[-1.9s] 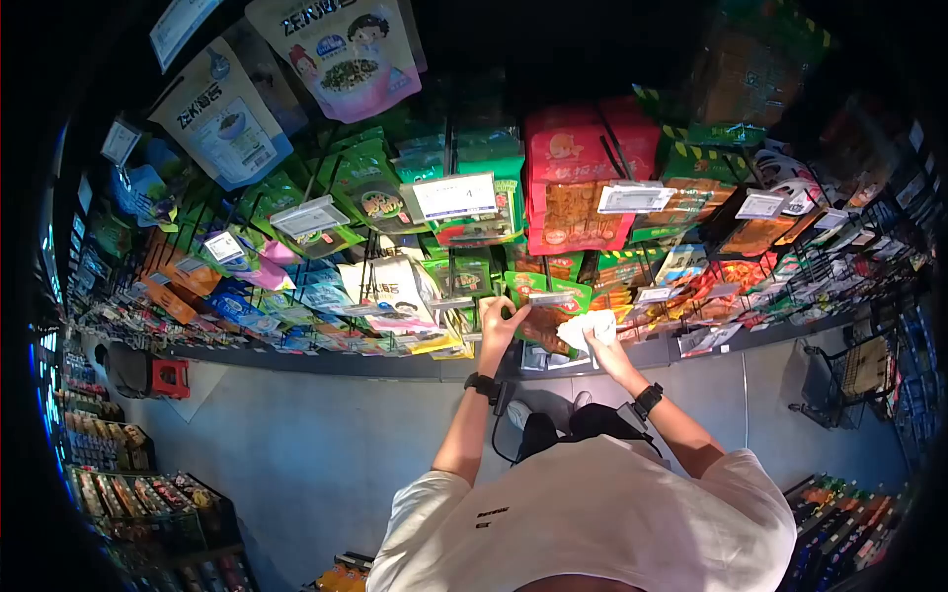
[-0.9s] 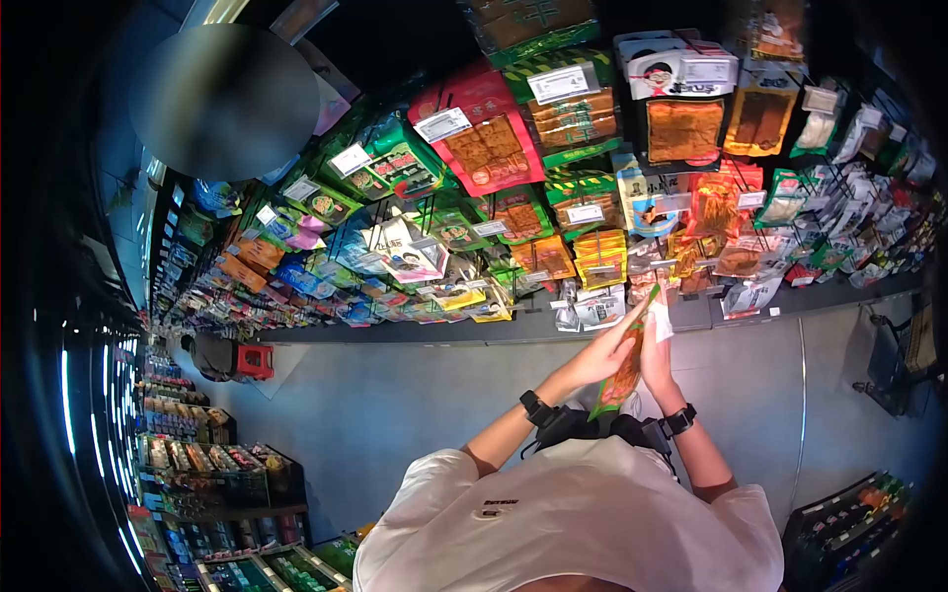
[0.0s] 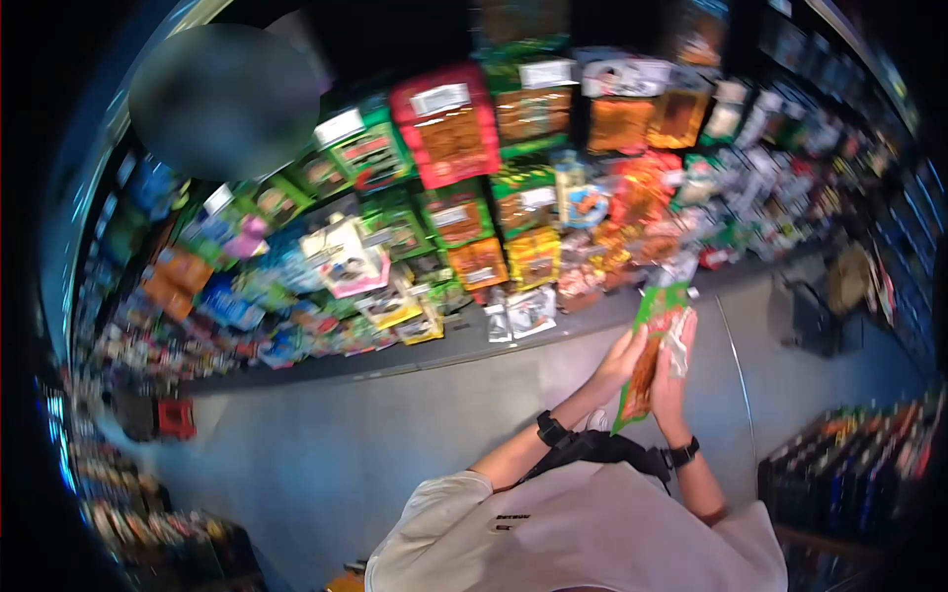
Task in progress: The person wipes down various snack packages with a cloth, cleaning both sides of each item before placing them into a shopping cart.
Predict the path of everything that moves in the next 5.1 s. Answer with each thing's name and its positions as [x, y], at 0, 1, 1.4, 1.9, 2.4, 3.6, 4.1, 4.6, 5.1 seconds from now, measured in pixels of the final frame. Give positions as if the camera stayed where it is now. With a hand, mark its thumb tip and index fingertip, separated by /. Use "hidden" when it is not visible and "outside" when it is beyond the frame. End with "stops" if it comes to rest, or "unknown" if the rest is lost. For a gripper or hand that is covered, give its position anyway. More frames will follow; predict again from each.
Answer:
white cloth: [677, 345] [847, 392] [859, 358] [871, 331] [895, 315] [908, 313] [914, 283] [910, 289] [899, 293]
green packet of orange spicy skewers: [646, 355] [795, 361] [821, 351] [831, 328] [849, 346] [889, 326] [884, 298] [878, 287] [887, 284]
left hand: [642, 330]/[658, 321] [843, 321]/[843, 330] [853, 306]/[834, 295] [873, 277]/[875, 294] [893, 306]/[888, 323] [911, 280]/[906, 278] [907, 270]/[905, 273] [906, 266]/[903, 267] [899, 265]/[894, 263]
right hand: [654, 350]/[675, 318] [843, 385]/[847, 381] [854, 344]/[853, 346] [863, 320]/[864, 324] [893, 311]/[899, 308] [905, 304]/[905, 308] [909, 278]/[912, 279] [909, 283]/[906, 282] [899, 290]/[896, 289]

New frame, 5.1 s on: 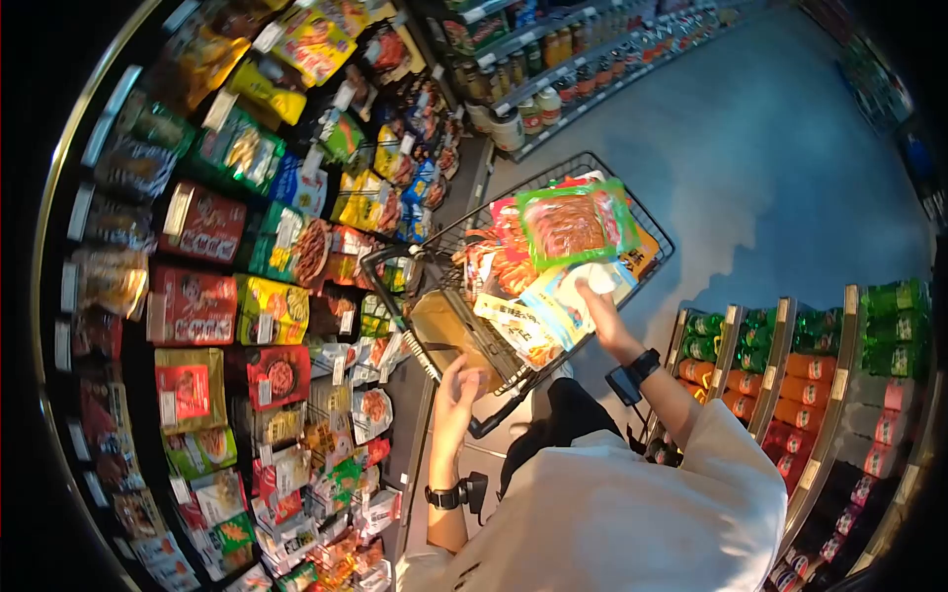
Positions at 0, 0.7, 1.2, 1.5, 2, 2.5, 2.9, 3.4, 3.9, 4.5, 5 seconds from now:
white cloth: [591, 281] [406, 576] outside outside outside outside outside outside outside outside outside
left hand: [475, 374]/[468, 355] outside/[416, 590] outside outside outside outside outside outside outside outside outside
right hand: [581, 284]/[576, 278] [411, 583]/[404, 577] outside outside outside outside outside outside outside outside outside

